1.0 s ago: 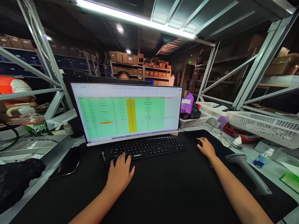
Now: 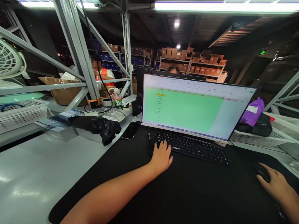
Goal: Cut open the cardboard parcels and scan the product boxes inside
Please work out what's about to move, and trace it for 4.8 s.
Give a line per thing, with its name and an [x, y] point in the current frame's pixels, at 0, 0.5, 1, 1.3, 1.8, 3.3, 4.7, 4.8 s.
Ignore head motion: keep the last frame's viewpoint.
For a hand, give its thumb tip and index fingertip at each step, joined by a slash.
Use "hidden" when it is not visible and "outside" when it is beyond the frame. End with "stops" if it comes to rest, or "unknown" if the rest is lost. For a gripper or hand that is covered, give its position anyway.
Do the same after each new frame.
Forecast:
black computer mouse: [263, 173] [258, 172] [256, 170] [257, 170] [259, 171] [263, 172] [259, 170] [260, 170]
left hand: [172, 156]/[170, 146] [172, 156]/[170, 145] [193, 168]/[192, 154] [212, 163]/[205, 147] [181, 159]/[182, 146] [163, 151]/[161, 143] stops
right hand: [257, 173]/[257, 161] [253, 172]/[251, 164] [259, 176]/[264, 172] [256, 171]/[260, 167] [257, 171]/[256, 164] [260, 173]/[258, 166] [256, 168]/[256, 163] [256, 168]/[257, 162]

